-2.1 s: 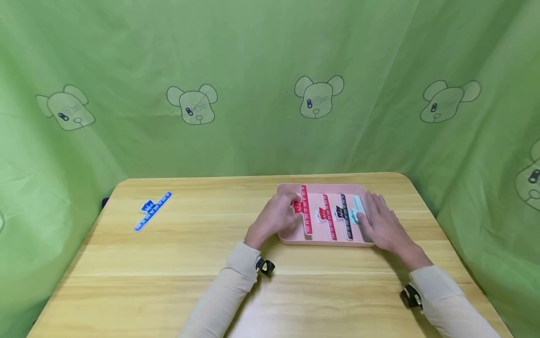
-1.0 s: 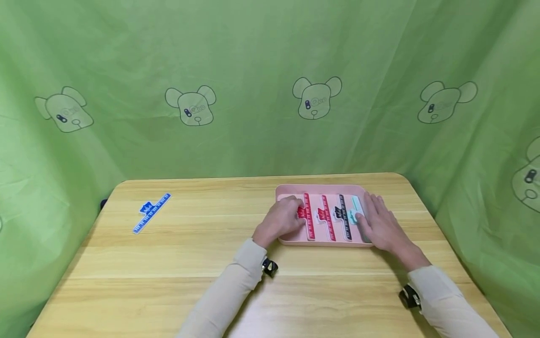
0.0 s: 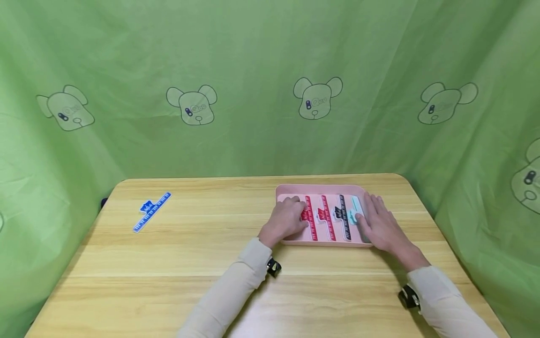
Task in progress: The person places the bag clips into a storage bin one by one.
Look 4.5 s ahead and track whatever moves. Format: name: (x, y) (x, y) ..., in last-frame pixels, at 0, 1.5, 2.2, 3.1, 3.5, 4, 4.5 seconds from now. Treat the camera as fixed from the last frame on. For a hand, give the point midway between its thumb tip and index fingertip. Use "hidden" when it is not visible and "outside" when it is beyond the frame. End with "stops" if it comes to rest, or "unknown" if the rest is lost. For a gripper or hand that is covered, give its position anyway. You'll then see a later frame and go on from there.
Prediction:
left hand: (319, 217) (314, 213) (301, 210) (282, 206) (276, 206) (264, 204) (254, 201)

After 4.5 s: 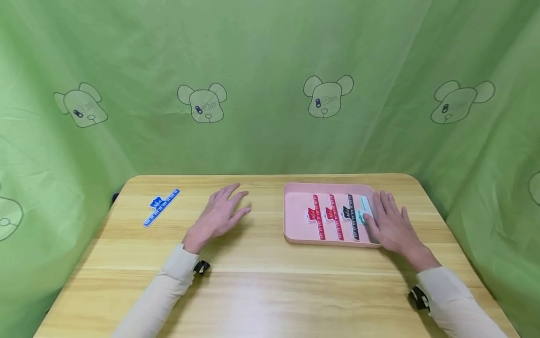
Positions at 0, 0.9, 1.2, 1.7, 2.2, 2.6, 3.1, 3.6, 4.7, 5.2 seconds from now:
left hand: (262, 199) (238, 195) (228, 194) (217, 193) (202, 194) (193, 196) (175, 199) (171, 201) (174, 203) (175, 206)

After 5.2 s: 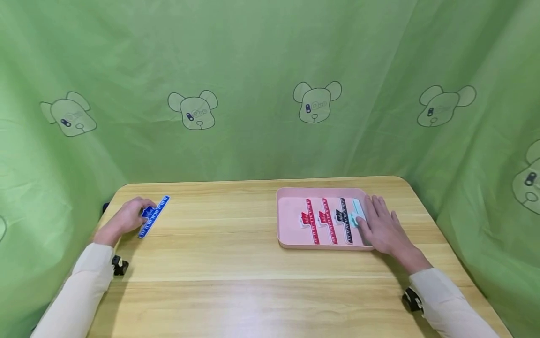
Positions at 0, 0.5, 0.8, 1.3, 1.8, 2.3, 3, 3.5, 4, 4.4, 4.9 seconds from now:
blue bag clip: (152, 216) (155, 214) (158, 213) (160, 212) (163, 208) (165, 207) (172, 202) (174, 199) (180, 197) (184, 197) (192, 196)
left hand: (167, 213) (169, 214) (172, 212) (175, 211) (176, 208) (178, 207) (185, 202) (187, 199) (192, 197) (198, 197) (205, 196)

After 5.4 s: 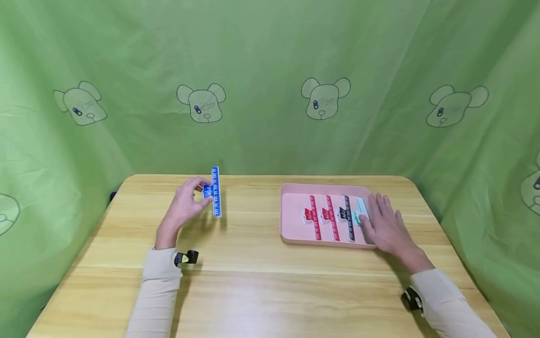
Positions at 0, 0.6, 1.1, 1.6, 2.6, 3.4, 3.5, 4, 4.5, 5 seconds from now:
blue bag clip: (213, 192) (224, 195) (233, 198) (237, 199) (255, 205) (271, 202) (272, 201) (285, 201) (293, 205) (295, 206)
left hand: (226, 191) (235, 195) (244, 198) (248, 199) (266, 204) (281, 201) (283, 201) (295, 201) (302, 204) (305, 205)

